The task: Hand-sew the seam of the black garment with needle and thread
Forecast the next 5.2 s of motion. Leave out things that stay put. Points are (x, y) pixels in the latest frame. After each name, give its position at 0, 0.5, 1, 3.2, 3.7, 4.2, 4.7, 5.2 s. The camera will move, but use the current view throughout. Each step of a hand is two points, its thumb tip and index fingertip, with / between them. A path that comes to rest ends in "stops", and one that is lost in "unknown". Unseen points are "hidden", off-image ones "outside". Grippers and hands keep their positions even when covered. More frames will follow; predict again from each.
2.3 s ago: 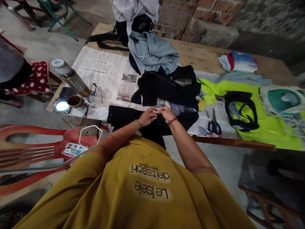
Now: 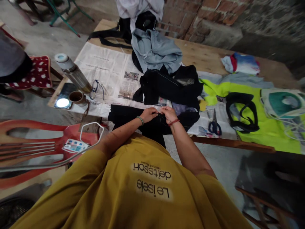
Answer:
sewing needle with thread: (160, 113) (159, 113) (161, 113) hidden (164, 115) (172, 114) (172, 113) (167, 113)

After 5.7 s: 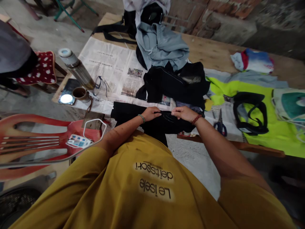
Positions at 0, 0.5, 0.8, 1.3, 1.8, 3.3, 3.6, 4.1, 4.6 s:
black garment with white stripes: (158, 123) (158, 123) (158, 123) (158, 122) (153, 118) (159, 120) stops
sewing needle with thread: (171, 113) (194, 91) (198, 93) (171, 113) (172, 114) (173, 113) (179, 110) (175, 107) (175, 106)
left hand: (161, 114)/(160, 115) (161, 114)/(160, 115) (161, 114)/(160, 115) (155, 114)/(158, 113) (126, 104)/(129, 104) (159, 113)/(158, 113) (159, 115)/(160, 113) (159, 114)/(160, 114) (161, 111)/(161, 110)
right hand: (171, 113)/(171, 115) (193, 97)/(192, 97) (197, 94)/(195, 91) (171, 114)/(170, 114) (173, 115)/(172, 115) (174, 115)/(172, 115) (183, 108)/(179, 104) (177, 103)/(177, 102) (184, 104)/(185, 101)

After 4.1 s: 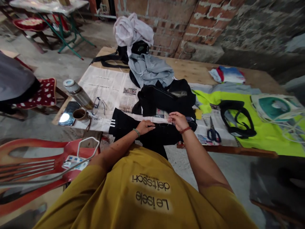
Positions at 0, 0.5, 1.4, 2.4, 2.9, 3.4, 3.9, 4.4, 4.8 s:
sewing needle with thread: (168, 119) (167, 118) (163, 131) (164, 116) (159, 124) (158, 125) stops
left hand: (155, 127)/(155, 127) (155, 124)/(156, 123) (160, 133)/(161, 134) (156, 127)/(157, 123) (155, 129)/(155, 127) stops
right hand: (169, 116)/(169, 115) (175, 116)/(175, 113) (168, 130)/(166, 125) (163, 114)/(165, 117) (160, 121)/(162, 123) (157, 121)/(160, 123) (157, 120)/(159, 124) (154, 122)/(158, 125) (154, 121)/(156, 126)

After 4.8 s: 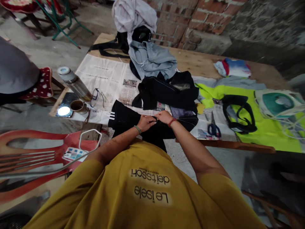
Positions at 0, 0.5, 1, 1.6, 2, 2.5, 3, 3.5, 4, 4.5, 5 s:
sewing needle with thread: (157, 119) (157, 119) (156, 120) (176, 120) (159, 125) (157, 124) (157, 127) (157, 125) (157, 125) (158, 124) (156, 125)
left hand: (156, 122)/(156, 122) (155, 122)/(156, 121) (155, 120)/(156, 120) (154, 121)/(155, 121) (154, 122)/(156, 122) (155, 124)/(155, 124) (157, 123)/(156, 123) (151, 115)/(152, 115) (152, 120)/(154, 121) (152, 122)/(153, 122) (153, 124)/(153, 124)
right hand: (155, 115)/(157, 120) (154, 115)/(156, 120) (155, 116)/(157, 122) (171, 115)/(169, 120) (158, 125)/(157, 124) (158, 124)/(156, 126) (158, 127)/(156, 129) (158, 126)/(157, 129) (159, 125)/(158, 126) (159, 125)/(159, 126) (156, 126)/(157, 131)

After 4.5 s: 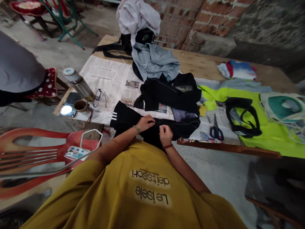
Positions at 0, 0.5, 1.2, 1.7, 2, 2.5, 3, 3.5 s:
sewing needle with thread: (160, 125) (157, 126) (157, 127) (156, 128) (158, 125) (156, 126) (160, 124) (159, 115)
right hand: (161, 126)/(160, 128) (157, 127)/(159, 132) (157, 128)/(161, 134) (156, 130)/(159, 135) (159, 126)/(160, 131) (156, 128)/(158, 133) (160, 126)/(160, 130) (160, 112)/(162, 114)

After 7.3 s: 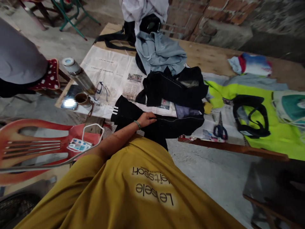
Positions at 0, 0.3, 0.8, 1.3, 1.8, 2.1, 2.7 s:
black garment with white stripes: (158, 126) (157, 126) (156, 124) (152, 123) (158, 125) (158, 126) (154, 127)
sewing needle with thread: hidden (179, 119) (170, 123) (169, 123) (169, 123) (174, 123) (160, 122)
left hand: (156, 120)/(157, 120) (156, 119)/(157, 119) (145, 117)/(145, 117) (124, 111)/(128, 105) (158, 119)/(159, 115) (157, 119)/(159, 117) (156, 120)/(158, 118)

